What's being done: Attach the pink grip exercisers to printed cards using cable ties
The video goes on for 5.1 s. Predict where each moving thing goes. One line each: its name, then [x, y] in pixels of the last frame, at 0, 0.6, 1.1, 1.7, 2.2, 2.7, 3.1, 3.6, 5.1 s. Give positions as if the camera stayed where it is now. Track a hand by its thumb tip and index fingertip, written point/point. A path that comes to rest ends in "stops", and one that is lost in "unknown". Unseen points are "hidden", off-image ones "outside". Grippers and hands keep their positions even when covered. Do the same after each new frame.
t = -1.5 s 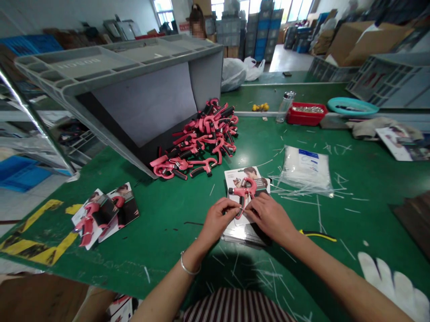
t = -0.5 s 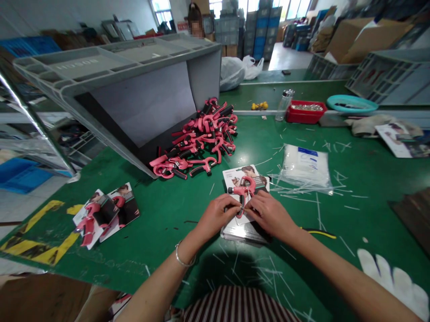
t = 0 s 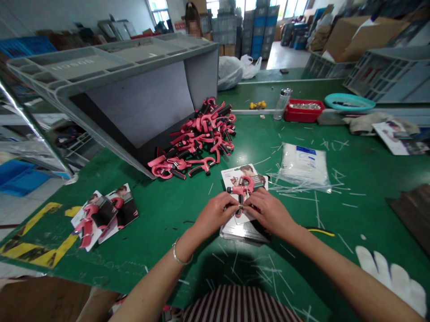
pink grip exerciser: [244, 189] [245, 189] [249, 189] [251, 189] [249, 190] [245, 184] [240, 180] [241, 185] [243, 195]
printed card: [243, 199] [244, 198] [247, 198] [249, 198] [248, 199] [247, 195] [240, 185] [241, 189] [242, 199]
yellow and black cutting pliers: [312, 230] [312, 230] [312, 230] [312, 230] [312, 230] [312, 230] [312, 230] [312, 230] [260, 203]
white cable tie: [241, 207] [242, 208] [241, 207] [244, 206] [244, 210] [232, 203] [224, 195] [226, 197] hidden
left hand: [238, 206]/[240, 211] [240, 208]/[241, 212] [238, 208]/[237, 209] [242, 206]/[242, 209] [242, 210]/[241, 215] [233, 208]/[232, 201] [225, 198]/[223, 195] [229, 200]/[223, 192] [237, 202]/[233, 194]
right hand: [244, 208]/[246, 210] [245, 209]/[245, 209] [246, 208]/[244, 207] [246, 207]/[248, 208] [246, 213]/[247, 212] [236, 203]/[234, 207] [232, 195]/[230, 197] [238, 205]/[237, 209] [267, 208]/[257, 191]

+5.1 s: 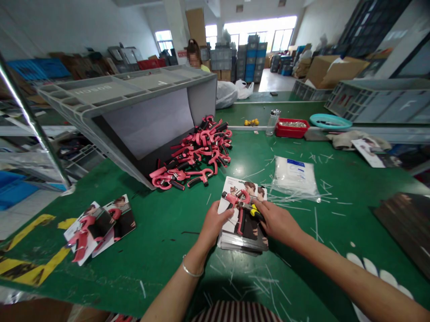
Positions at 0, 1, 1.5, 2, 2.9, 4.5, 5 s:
pink grip exerciser: [239, 203] [214, 183] hidden hidden [69, 231] stops
printed card: [238, 207] [213, 180] hidden hidden [71, 234] stops
yellow and black cutting pliers: [255, 211] [241, 215] [296, 248] [299, 257] stops
printed card: [250, 234] [250, 234] [250, 234] [250, 234] [250, 234] [214, 212] hidden
white cable tie: hidden hidden hidden hidden [256, 221] [230, 197] [229, 200]
left hand: [234, 210]/[230, 203] [221, 199]/[215, 189] unknown
right hand: [261, 216]/[252, 200] [240, 221]/[238, 208] [287, 257]/[286, 244] [318, 239]/[323, 243] [260, 212]/[261, 216] [227, 197]/[226, 197] [227, 200]/[224, 199]

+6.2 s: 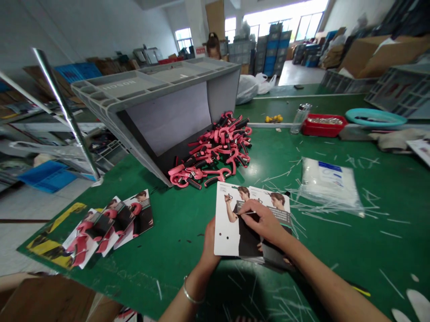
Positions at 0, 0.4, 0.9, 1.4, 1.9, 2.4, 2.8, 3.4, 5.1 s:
printed card: [238, 219] [236, 216] [238, 220] [258, 224] [258, 222] [253, 223] [238, 228] [239, 227] hidden
white cable tie: hidden hidden hidden hidden [307, 194] [289, 202] [239, 206] [234, 209] hidden
left hand: [233, 225]/[233, 226] [230, 219]/[229, 218] [226, 215]/[227, 208] [247, 220]/[245, 213] [235, 222]/[234, 214] [229, 218]/[230, 213] [230, 211]/[232, 208] [232, 214]/[229, 208] unknown
right hand: [244, 215]/[240, 214] [245, 219]/[240, 217] [242, 219]/[240, 220] [306, 205]/[305, 205] [320, 201]/[316, 209] [291, 208]/[286, 211] [241, 199]/[241, 200] [236, 206]/[235, 207] [286, 240]/[278, 221]

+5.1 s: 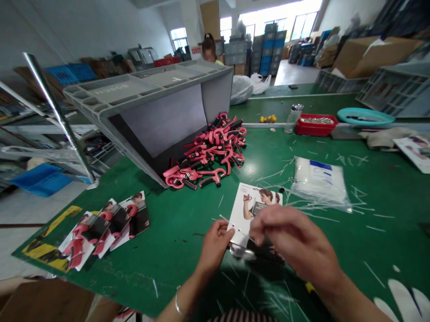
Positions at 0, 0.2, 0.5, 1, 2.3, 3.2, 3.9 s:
pink grip exerciser: [213, 176] [213, 176] [213, 176] [197, 171] [256, 215] stops

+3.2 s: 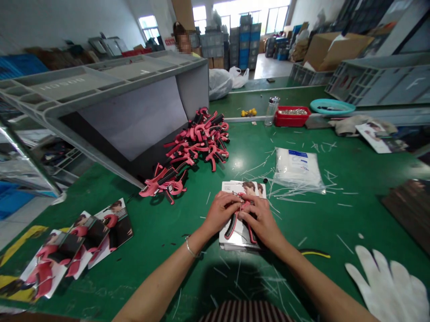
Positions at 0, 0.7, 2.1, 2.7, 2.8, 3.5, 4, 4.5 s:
left hand: [241, 204]/[243, 204] [241, 205]/[243, 205] [229, 229]/[224, 225] [228, 223]/[229, 219] [227, 222]/[229, 220] [230, 221]/[232, 221] [233, 222]/[234, 227] [232, 228]/[232, 225]
right hand: [241, 212]/[240, 215] [241, 212]/[240, 216] [238, 230]/[238, 232] [235, 219]/[233, 218] [235, 219]/[234, 220] [235, 221]/[236, 223] [233, 222]/[234, 222] [235, 224]/[236, 225]

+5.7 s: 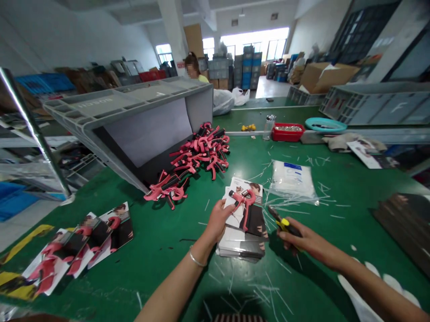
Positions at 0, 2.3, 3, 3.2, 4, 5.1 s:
yellow and black cutting pliers: [284, 225] [321, 259] stops
printed card: [243, 206] [72, 248] stops
pink grip exerciser: [245, 200] [71, 245] stops
printed card: [245, 238] [245, 238] [245, 238] [245, 238] [232, 202] hidden
white cable tie: hidden hidden [262, 189] [253, 208] [247, 214] [221, 211]
left hand: [236, 205]/[233, 200] [181, 219]/[182, 212] [236, 211]/[239, 200] [250, 211]/[253, 210] [220, 204]/[219, 198] unknown
right hand: [283, 231]/[278, 226] [283, 198]/[282, 199] [272, 196]/[272, 198] [263, 208]/[265, 209] [252, 205]/[253, 210] [218, 213]/[217, 214]

